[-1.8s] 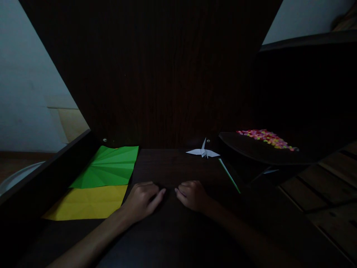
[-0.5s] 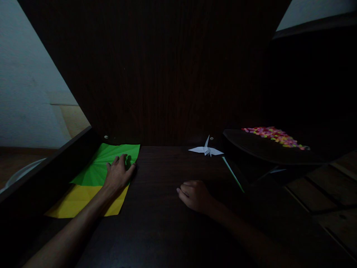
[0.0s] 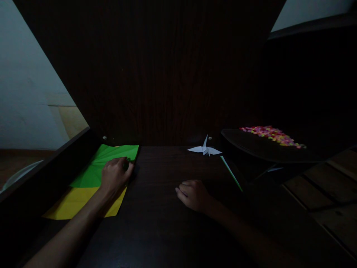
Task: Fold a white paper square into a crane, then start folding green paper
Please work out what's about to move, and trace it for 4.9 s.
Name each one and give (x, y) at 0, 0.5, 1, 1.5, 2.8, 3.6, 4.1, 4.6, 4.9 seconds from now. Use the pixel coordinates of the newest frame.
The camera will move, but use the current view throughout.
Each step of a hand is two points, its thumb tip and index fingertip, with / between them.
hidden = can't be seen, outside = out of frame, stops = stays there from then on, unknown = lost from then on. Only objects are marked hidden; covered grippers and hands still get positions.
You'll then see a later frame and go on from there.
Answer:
green paper sheet: (109, 164) (141, 153) (175, 185) (173, 187) (174, 188) (170, 190) (169, 189) (158, 178) (147, 167)
left hand: (131, 162)/(128, 165) (146, 179)/(149, 178) (172, 207)/(175, 202) (171, 202)/(170, 173) (165, 198)/(161, 169) (158, 180)/(155, 169) (150, 170)/(145, 165) unknown
right hand: (178, 188)/(183, 197) (181, 174)/(183, 184) (195, 168)/(199, 159) (172, 197)/(168, 175) (180, 189)/(181, 165) (175, 197)/(171, 177) (175, 198)/(172, 178) (176, 189)/(173, 173) (181, 182)/(171, 169)

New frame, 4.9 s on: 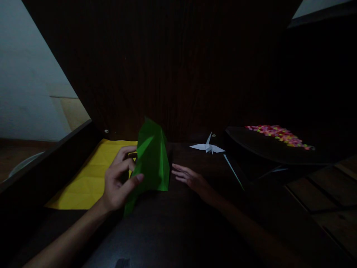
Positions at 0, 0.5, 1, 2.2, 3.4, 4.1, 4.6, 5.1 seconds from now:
green paper sheet: (150, 162) (183, 172) (176, 180) (171, 192) (171, 197) (170, 198) (173, 197) (177, 194)
left hand: (143, 173)/(136, 180) (173, 215)/(185, 201) (168, 191)/(173, 171) (171, 195)/(170, 169) (171, 199)/(168, 176) (170, 198)/(171, 171) (169, 198)/(171, 174) (164, 189)/(168, 175)
right hand: (183, 179)/(173, 165) (186, 177)/(177, 174) unknown

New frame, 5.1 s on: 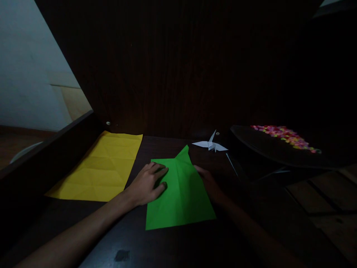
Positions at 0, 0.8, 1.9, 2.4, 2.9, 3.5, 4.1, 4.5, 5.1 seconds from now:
green paper sheet: (178, 190) (180, 190) (164, 187) (163, 188) (163, 188) (164, 191) (166, 192) stops
left hand: (165, 184)/(170, 170) (172, 202)/(180, 180) (167, 179)/(168, 165) (172, 196)/(175, 170) unknown
right hand: (189, 170)/(187, 177) (195, 166)/(184, 162) (176, 195)/(172, 177) (174, 194)/(170, 174) (175, 180)/(170, 165) (176, 180)/(174, 164) (176, 177)/(174, 167) (178, 174)/(179, 165) (175, 173)/(179, 161)

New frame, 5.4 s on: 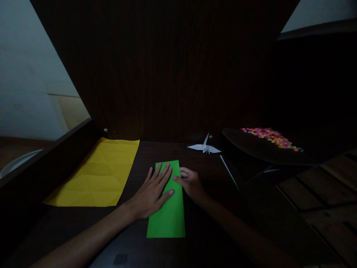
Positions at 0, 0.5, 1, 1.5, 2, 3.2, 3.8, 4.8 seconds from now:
green paper sheet: (167, 197) (173, 207) (174, 215) (180, 218) (174, 222) (170, 204) (167, 188) (162, 174)
left hand: (172, 193)/(173, 169) (166, 178)/(165, 174) (166, 179)/(170, 174) (168, 181)/(172, 176) (167, 182)/(171, 176) (167, 179)/(165, 184) (165, 177)/(164, 178) (160, 172)/(159, 172)
right hand: (172, 176)/(172, 173) (174, 178)/(173, 178) (177, 175)/(173, 175) (178, 173)/(176, 171) (177, 178)/(177, 175) (175, 182)/(175, 184) (174, 185)/(173, 185) (177, 187)/(175, 187)

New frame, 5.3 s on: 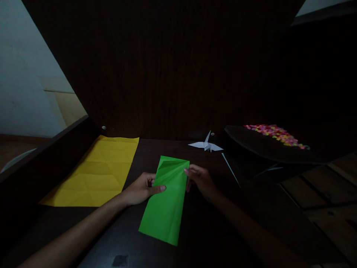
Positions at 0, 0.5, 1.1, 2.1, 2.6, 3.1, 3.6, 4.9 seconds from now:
green paper sheet: (167, 198) (162, 188) (161, 193) (161, 206) (163, 202) (167, 204) (167, 209) (160, 201)
left hand: (168, 189)/(169, 188) (164, 176)/(161, 157) (162, 177)/(165, 169) (159, 185)/(165, 179) (162, 183)/(171, 177) (165, 179)/(168, 166) (170, 182)/(166, 167) (172, 201)/(176, 187)
right hand: (184, 169)/(183, 174) (186, 166)/(186, 173) (186, 171)/(183, 167) (184, 172)/(184, 172) (182, 173)/(184, 167) (181, 175)/(185, 165) (180, 178)/(184, 166) (177, 186)/(174, 172)

